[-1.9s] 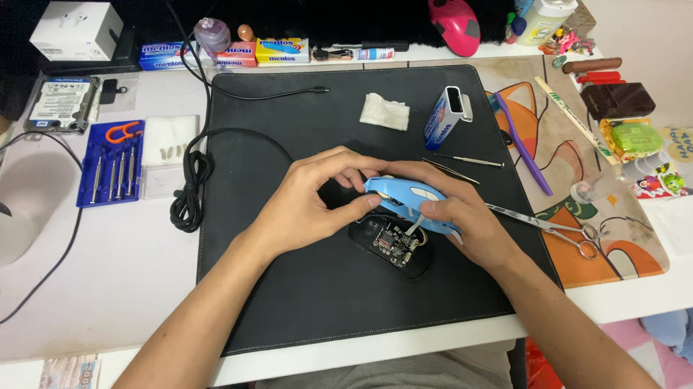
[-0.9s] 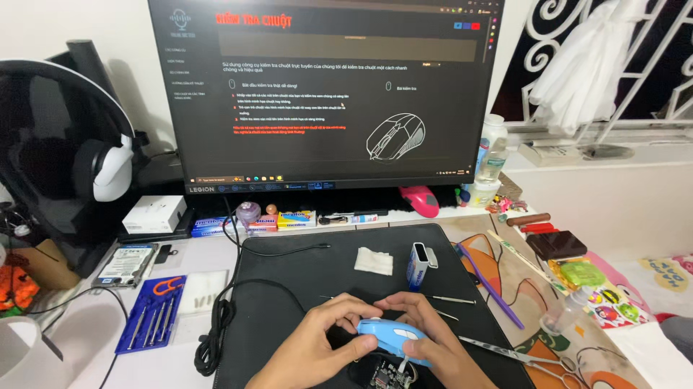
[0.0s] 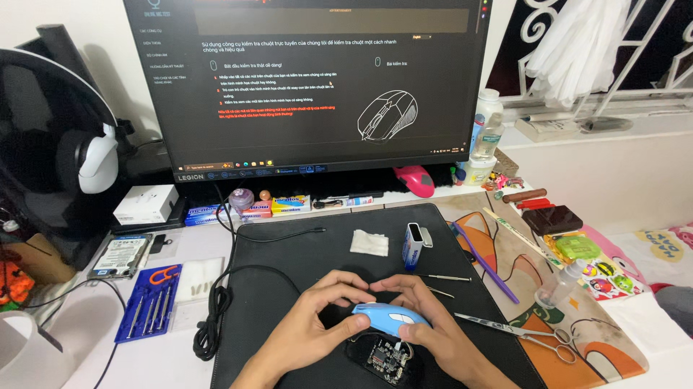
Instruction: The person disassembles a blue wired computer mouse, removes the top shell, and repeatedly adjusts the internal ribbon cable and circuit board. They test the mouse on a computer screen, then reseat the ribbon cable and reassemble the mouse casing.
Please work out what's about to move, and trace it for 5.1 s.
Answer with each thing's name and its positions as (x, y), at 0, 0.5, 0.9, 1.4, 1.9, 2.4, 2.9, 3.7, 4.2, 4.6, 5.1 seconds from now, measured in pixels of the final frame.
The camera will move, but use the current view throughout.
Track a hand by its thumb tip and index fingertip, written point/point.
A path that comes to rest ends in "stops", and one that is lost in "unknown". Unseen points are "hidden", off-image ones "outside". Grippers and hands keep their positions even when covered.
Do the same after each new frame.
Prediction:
blue mouse top shell: (391, 320) (393, 334) (390, 315) (394, 313) (387, 311) (383, 313) (381, 314) (379, 311) (392, 324) (393, 325) (388, 314)
white ribbon cable with blue tip: hidden hidden hidden (418, 325) (427, 330) (425, 342) (410, 342) (407, 330) (418, 348) (408, 352) (405, 345)
left hand: (370, 319)/(379, 301) (369, 352)/(374, 312) (369, 326)/(369, 275) (361, 312)/(370, 293) (360, 311)/(365, 300) (363, 326)/(348, 300) (368, 316)/(383, 293) (365, 317)/(384, 293) (381, 326)/(397, 307) (379, 323)/(397, 307) (374, 317)/(389, 297)
right hand: (400, 328)/(380, 288) (397, 352)/(385, 299) (397, 331)/(388, 288) (418, 291)/(390, 283) (438, 322)/(434, 322) (432, 341)/(426, 322) (418, 347)/(418, 324) (413, 335)/(409, 327) (424, 360)/(423, 347) (413, 367)/(414, 357) (405, 335)/(401, 329)

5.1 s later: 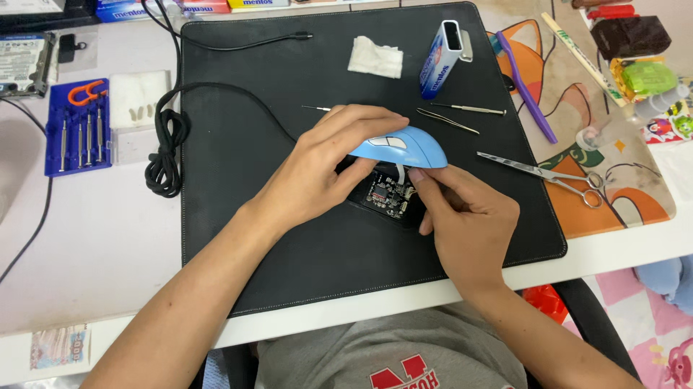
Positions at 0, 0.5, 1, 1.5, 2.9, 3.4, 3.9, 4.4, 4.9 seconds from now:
blue mouse top shell: (398, 147) (392, 152) (392, 145) (391, 146) (394, 164) stops
white ribbon cable with blue tip: (415, 186) (412, 178) (415, 185) (419, 193) (408, 194) (406, 192) (402, 190) stops
left hand: (379, 151)/(404, 123) (375, 154)/(401, 127) (372, 153)/(398, 122) (368, 150)/(396, 118) (365, 167)/(404, 136) (362, 167)/(401, 139) (358, 165)/(402, 139) (358, 164)/(402, 136) (360, 162)/(403, 132)
right hand: (416, 175)/(412, 167) (426, 188)/(418, 187) (390, 183)/(416, 166) (411, 190)/(418, 182) (416, 207)/(420, 199) (414, 207)/(418, 203) (411, 206)/(413, 203) (411, 206)/(409, 203) (413, 205)/(406, 208)

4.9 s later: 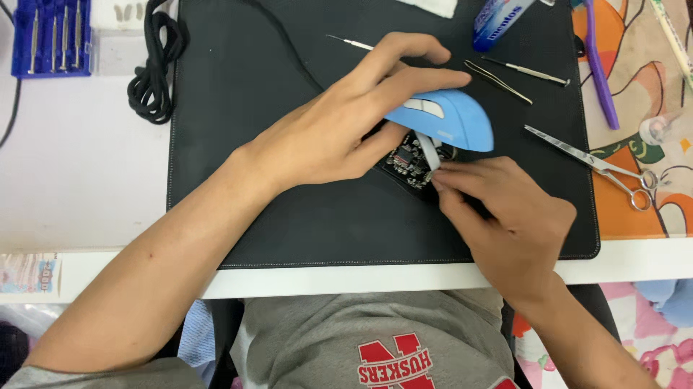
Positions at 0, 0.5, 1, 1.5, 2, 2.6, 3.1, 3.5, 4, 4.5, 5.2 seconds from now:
left hand: (393, 112)/(459, 80) (412, 109)/(469, 81) (411, 108)/(457, 78) (400, 107)/(453, 74) (402, 111)/(450, 75) (402, 109)/(450, 74) (405, 109)/(451, 73) (402, 107)/(452, 73) (405, 108)/(454, 71) (407, 109)/(454, 76) (427, 115)/(445, 82)
right hand: (444, 175)/(436, 178) (446, 178)/(441, 181) (480, 155)/(484, 150) (442, 174)/(434, 172) (447, 163)/(430, 168) (444, 161)/(431, 162) (444, 161)/(432, 165) (441, 168)/(434, 172) (439, 168)/(434, 166) (442, 165)/(434, 163) (485, 129)/(462, 151)

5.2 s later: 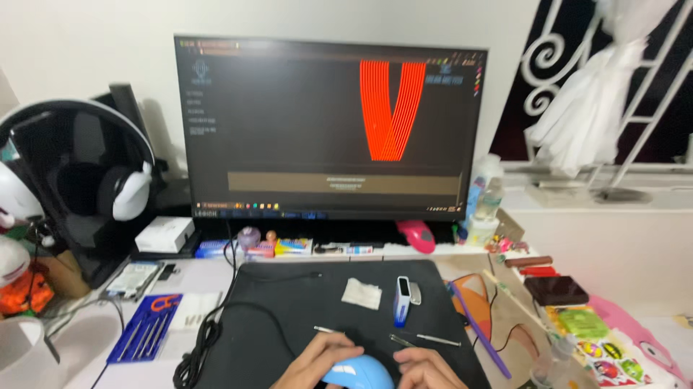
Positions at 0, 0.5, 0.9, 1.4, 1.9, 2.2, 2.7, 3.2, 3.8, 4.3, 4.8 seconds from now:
blue mouse top shell: (358, 374) (361, 368) (360, 371) (363, 373) (363, 374) (363, 375) (367, 378) (374, 379) (370, 375) (363, 379) (358, 386)
left hand: (347, 374)/(364, 352) (348, 370)/(359, 339) (348, 380)/(342, 339) (340, 382)/(350, 345) (338, 379)/(349, 347) (340, 385)/(350, 350) outside outside outside (336, 387)/(308, 345) (326, 357)/(331, 352)
right hand: (411, 382)/outside (366, 385)/(380, 342) (373, 387)/(383, 354) outside/(383, 363) outside/(384, 364) outside/(390, 361) outside/(387, 370) outside/(393, 370) outside/(393, 367) outside/(383, 377) outside

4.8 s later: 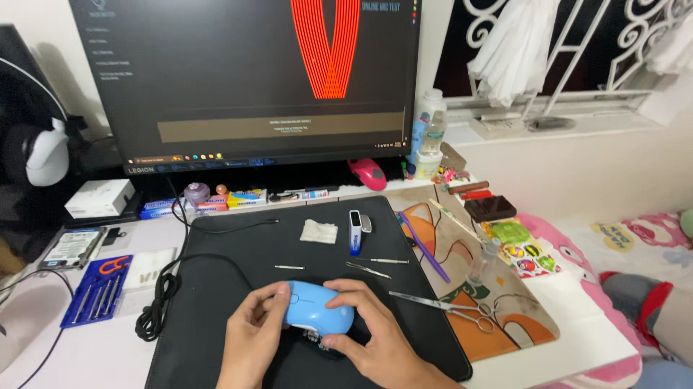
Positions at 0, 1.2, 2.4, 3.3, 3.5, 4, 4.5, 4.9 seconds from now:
left hand: (284, 289)/(290, 286) (291, 290)/(301, 295) (292, 297)/(294, 312) (307, 322)/(303, 280) (308, 320)/(309, 286) stops
right hand: (324, 336)/(327, 307) (317, 344)/(325, 312) (321, 346)/(327, 314) (343, 311)/(350, 289) (341, 326)/(350, 287) (327, 341)/(339, 349) (333, 338)/(349, 359) (343, 334)/(349, 349)

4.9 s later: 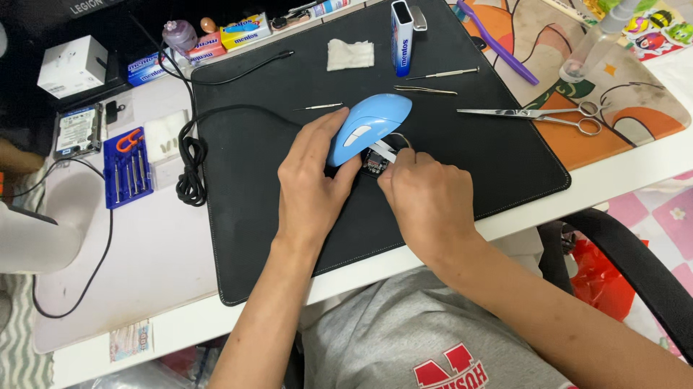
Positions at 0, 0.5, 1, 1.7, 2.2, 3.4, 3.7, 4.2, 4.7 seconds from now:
blue mouse top shell: (368, 126) (371, 127) (371, 128) (372, 124) (369, 113) (368, 110) (366, 101) (368, 108) (361, 104)
black mouse base with circuit board: (379, 160) (379, 160) (379, 160) (378, 150) (376, 155) (373, 161) (379, 142) (378, 148) (374, 149)
white ribbon cable with blue tip: (384, 151) (388, 159) (383, 166) (385, 160) (382, 153) (378, 142) (380, 127) (377, 147) (373, 147)
left hand: (357, 147)/(348, 110) (351, 139)/(352, 107) (358, 134)/(358, 106) (361, 132)/(352, 103) (355, 129)/(350, 99) (353, 130)/(348, 97) (355, 119)/(346, 88) stops
right hand: (401, 164)/(411, 179) (390, 195)/(405, 188) (422, 154)/(410, 145) (407, 169)/(400, 163) (397, 183)/(394, 163) (376, 158)/(384, 154) (405, 117)/(398, 112) (391, 123)/(381, 122) (388, 127)/(378, 115)

